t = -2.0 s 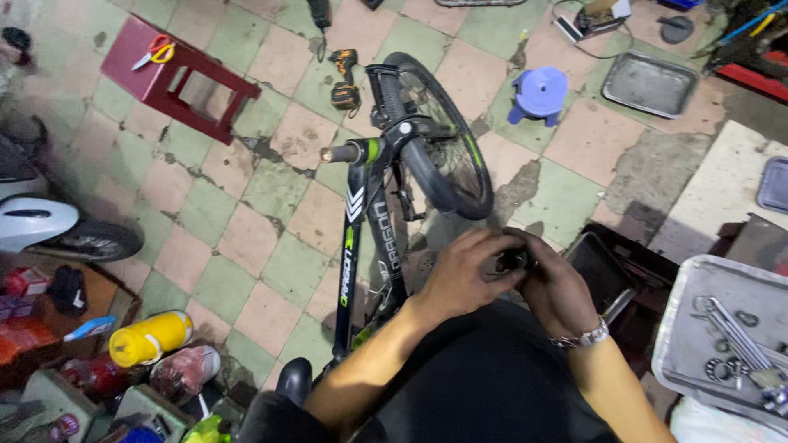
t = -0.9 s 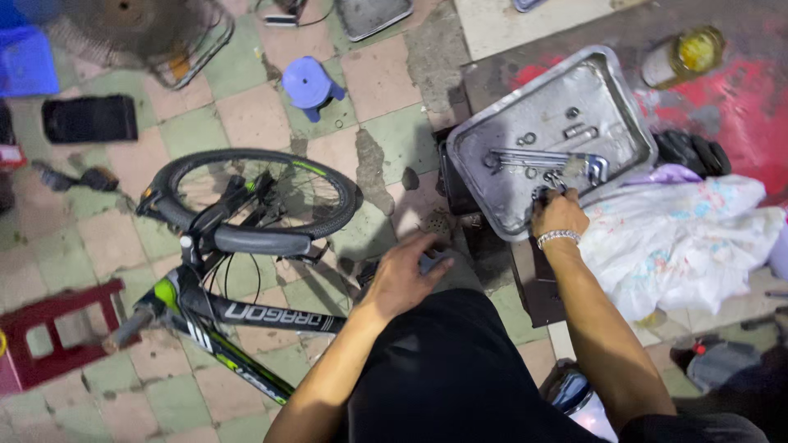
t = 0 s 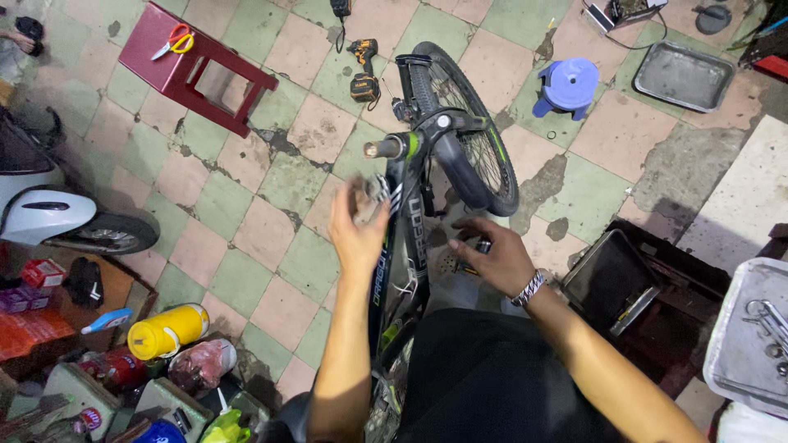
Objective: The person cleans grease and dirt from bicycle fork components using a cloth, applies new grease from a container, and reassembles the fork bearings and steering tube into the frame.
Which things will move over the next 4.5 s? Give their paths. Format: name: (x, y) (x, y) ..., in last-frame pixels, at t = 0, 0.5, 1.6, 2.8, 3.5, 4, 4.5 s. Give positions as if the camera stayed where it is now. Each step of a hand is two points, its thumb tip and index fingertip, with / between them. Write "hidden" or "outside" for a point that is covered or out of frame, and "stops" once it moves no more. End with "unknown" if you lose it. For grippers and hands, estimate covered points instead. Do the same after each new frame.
black and green bicycle: (412, 203) (405, 199) (406, 200) (447, 190) (450, 193) (469, 192) (508, 204)
caged ball bearing ring: (367, 194) (353, 148) (381, 140) (457, 123) (452, 119) (477, 129) (555, 141)
dark metal headset ring: (481, 246) (469, 256) hidden hidden hidden hidden hidden
left hand: (392, 205)/(367, 181) (374, 162)/(355, 137) (388, 161)/(375, 136) (454, 155)/(444, 129) (450, 145)/(439, 119) (477, 150)/(462, 123) (553, 162)/(544, 133)
right hand: (452, 246)/(458, 225) (444, 259)/(451, 247) (389, 210)/(400, 203) (496, 166)/(497, 168) (476, 115)/(479, 125) (515, 146)/(512, 153) (543, 158)/(538, 166)

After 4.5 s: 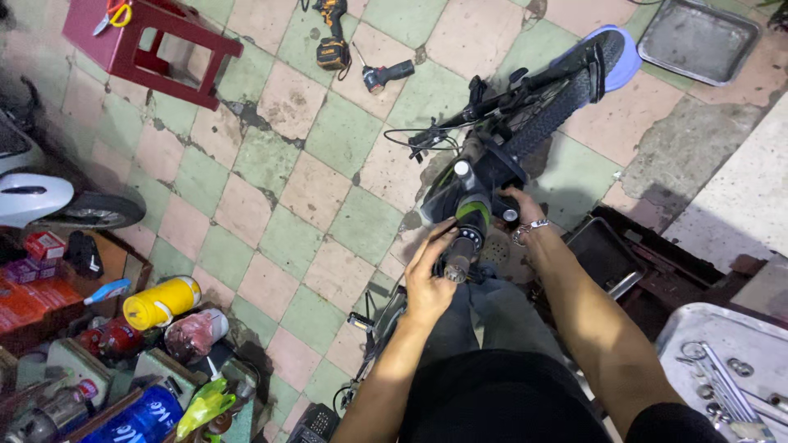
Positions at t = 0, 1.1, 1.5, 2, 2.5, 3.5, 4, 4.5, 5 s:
black and green bicycle: (465, 234) (458, 235) (449, 237) (423, 230) (390, 219) (353, 206) stops
caged ball bearing ring: (469, 237) (462, 236) (452, 232) (422, 225) (368, 194) (314, 194) stops
dark metal headset ring: hidden hidden hidden hidden (511, 298) (492, 267) (486, 258) (482, 237) (468, 245)
curved black seal piece: hidden hidden hidden hidden hidden (502, 238) (502, 238) (482, 225) hidden
left hand: (466, 258)/(455, 231) (443, 250)/(444, 241) (444, 257)/(437, 242) (433, 263)/(410, 247) (387, 239)/(358, 216) (467, 288)/(466, 274) (453, 252)/(449, 249) (437, 210)/(432, 206) (467, 206)/(465, 203)
right hand: (503, 190)/(499, 196) (501, 187)/(500, 198) (497, 185)/(496, 198) (519, 203)/(498, 214) (519, 278)/(503, 282) (500, 296)/(496, 299) (480, 259)/(484, 257) (475, 237)/(482, 238) (462, 245)/(467, 247)

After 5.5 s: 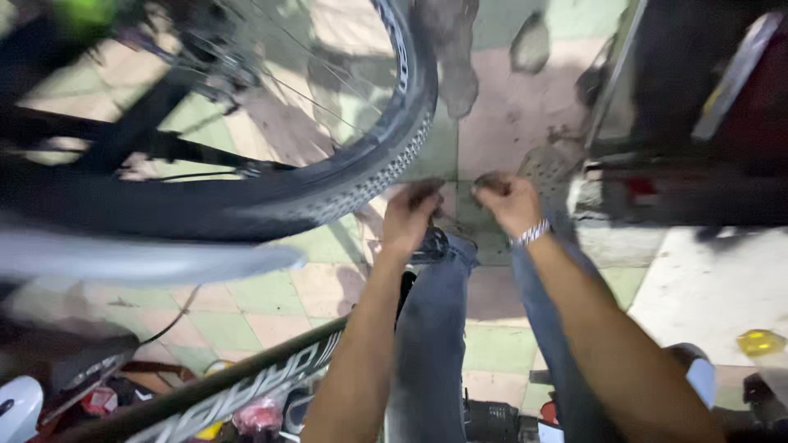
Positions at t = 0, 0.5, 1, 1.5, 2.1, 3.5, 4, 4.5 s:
black and green bicycle: (172, 234) (172, 234) (172, 234) (172, 234) (172, 234) (172, 234) (172, 234) (274, 246)
caged ball bearing ring: outside outside outside outside outside outside outside (32, 310)
dark metal headset ring: (485, 186) outside hidden hidden hidden hidden outside outside
left hand: (435, 197)/(437, 185) outside unknown
right hand: (479, 195)/(483, 185) outside unknown

